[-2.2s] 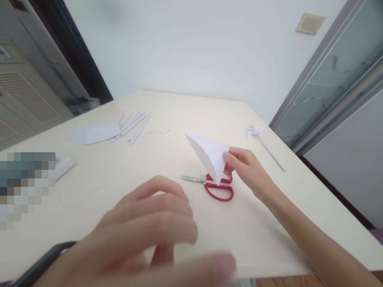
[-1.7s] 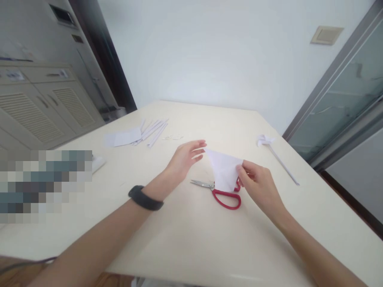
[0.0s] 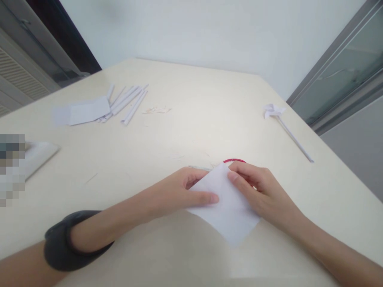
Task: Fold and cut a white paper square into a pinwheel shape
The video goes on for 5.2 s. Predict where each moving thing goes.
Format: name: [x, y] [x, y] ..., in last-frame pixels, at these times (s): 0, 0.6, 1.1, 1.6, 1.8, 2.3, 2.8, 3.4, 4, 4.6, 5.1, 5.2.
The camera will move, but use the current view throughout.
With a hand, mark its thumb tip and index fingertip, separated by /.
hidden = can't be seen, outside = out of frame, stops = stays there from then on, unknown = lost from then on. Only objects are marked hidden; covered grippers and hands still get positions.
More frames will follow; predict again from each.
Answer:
creased white paper square: [227, 204] [215, 188] [217, 193] [215, 189] [214, 187] [213, 187] [195, 187] [187, 179] stops
red-handled scissors: [232, 162] [232, 162] [232, 162] [232, 162] [232, 162] [232, 162] [234, 177] [244, 164] [266, 172] [256, 182] stops
left hand: [221, 197]/[232, 192] [213, 174]/[217, 168] [217, 188]/[221, 171] [218, 182]/[218, 174] [217, 182]/[216, 172] [214, 184]/[217, 171] [198, 182]/[201, 178] [191, 170]/[193, 167] [188, 159]/[194, 143] [188, 160]/[193, 147] stops
right hand: [228, 174]/[229, 189] [227, 187]/[221, 184] [229, 179]/[226, 187] [227, 179]/[235, 190] [227, 181]/[230, 184] [238, 167]/[238, 177] [241, 180]/[238, 178] [245, 172]/[245, 170] [263, 167]/[257, 186] [234, 189]/[244, 189] [236, 187]/[249, 193] [237, 187]/[250, 194]

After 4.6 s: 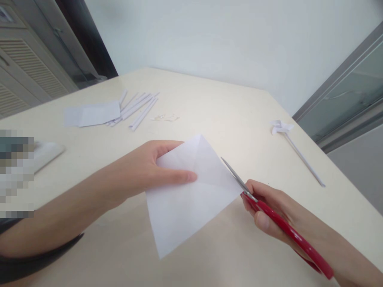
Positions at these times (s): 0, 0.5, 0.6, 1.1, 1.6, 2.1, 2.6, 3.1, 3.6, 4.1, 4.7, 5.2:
red-handled scissors: [269, 211] [266, 212] [266, 212] [265, 212] [263, 211] [266, 204] [265, 198] [254, 198] stops
right hand: [245, 218]/[254, 215] [246, 214]/[258, 220] [246, 213]/[259, 221] [243, 212]/[255, 219] [241, 213]/[257, 216] [248, 206]/[256, 214] [245, 201]/[261, 200] [242, 205]/[257, 200] [243, 204]/[259, 201] stops

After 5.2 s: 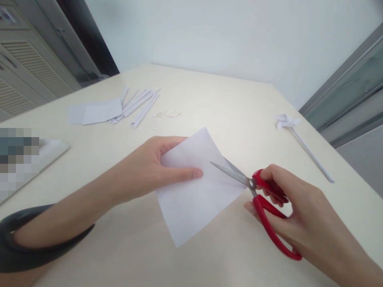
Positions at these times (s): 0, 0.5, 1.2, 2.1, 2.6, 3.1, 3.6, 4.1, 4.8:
creased white paper square: [197, 187] [197, 188] [197, 189] [197, 190] [205, 203] [213, 228] [222, 223] [224, 223] [245, 236]
red-handled scissors: [260, 194] [261, 194] [262, 193] [268, 192] [251, 186] [251, 190] stops
left hand: [197, 173]/[205, 158] [201, 174]/[205, 158] [204, 174]/[205, 159] [200, 174]/[206, 159] [213, 188]/[216, 176] [220, 210]/[227, 200] [222, 214]/[233, 194] [221, 209]/[231, 204] [235, 222]/[244, 200]
right hand: [247, 200]/[267, 198] [245, 201]/[267, 199] [247, 201]/[270, 199] [253, 197]/[272, 196] [251, 186]/[248, 182] [249, 187]/[240, 184] [240, 203]/[241, 208] [245, 208]/[238, 203] [260, 197]/[248, 212]

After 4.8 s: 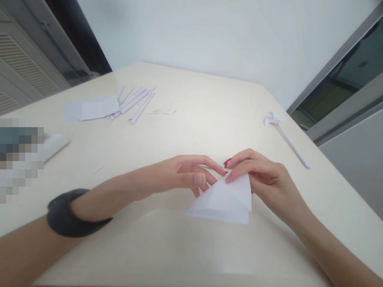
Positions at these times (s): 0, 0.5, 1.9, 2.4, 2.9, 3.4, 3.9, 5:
creased white paper square: [226, 200] [219, 188] [227, 190] [223, 204] [211, 193] [215, 195] [218, 196] [225, 198]
left hand: [216, 183]/[227, 176] [216, 180]/[213, 177] [220, 188]/[216, 188] [221, 203]/[220, 201] [219, 186]/[212, 183] [218, 187]/[219, 181] [220, 186]/[219, 187] [217, 184]/[216, 189]
right hand: [241, 175]/[229, 183] [237, 172]/[226, 158] [226, 187]/[225, 188] [222, 201]/[219, 206] [222, 181]/[220, 182] [227, 184]/[231, 196] [226, 185]/[231, 194] [226, 184]/[228, 192]

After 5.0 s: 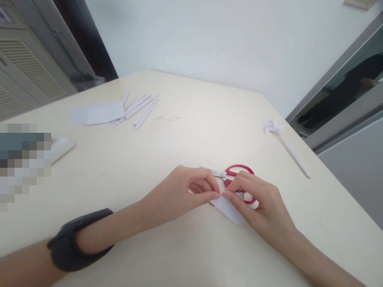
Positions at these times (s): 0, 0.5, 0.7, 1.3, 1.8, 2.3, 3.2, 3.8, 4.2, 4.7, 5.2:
creased white paper square: [227, 207] [226, 184] [228, 184] [229, 188] [218, 202] [215, 211] [214, 212] [216, 210] stops
left hand: [219, 193]/[219, 198] [216, 183]/[219, 189] [215, 186]/[222, 188] [219, 189]/[221, 193] [223, 193]/[217, 196] [222, 191]/[219, 197] [220, 194]/[223, 198] [222, 198]/[215, 200] [221, 194]/[217, 198] [219, 192]/[217, 199] [219, 197]/[217, 204]
right hand: [228, 193]/[230, 202] [228, 185]/[229, 189] [228, 187]/[228, 190] [226, 193]/[236, 200] [219, 202]/[228, 210] [225, 196]/[228, 210] [227, 200]/[233, 215] [228, 199]/[228, 202] [228, 197]/[229, 200] [228, 196]/[229, 201] [228, 196]/[226, 199]

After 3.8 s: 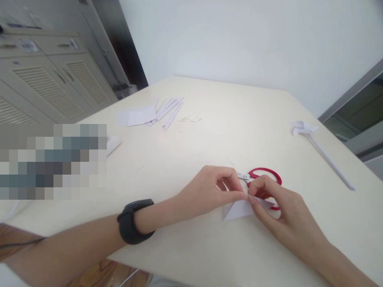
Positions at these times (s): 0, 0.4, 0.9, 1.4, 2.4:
left hand: [250, 197]/[242, 199] [249, 193]/[244, 196] [246, 191]/[244, 198] [245, 196]/[242, 203] [242, 191]/[230, 206]
right hand: [254, 199]/[254, 202] [255, 197]/[256, 200] [254, 196]/[256, 202] [254, 196]/[252, 199] [258, 194]/[258, 195]

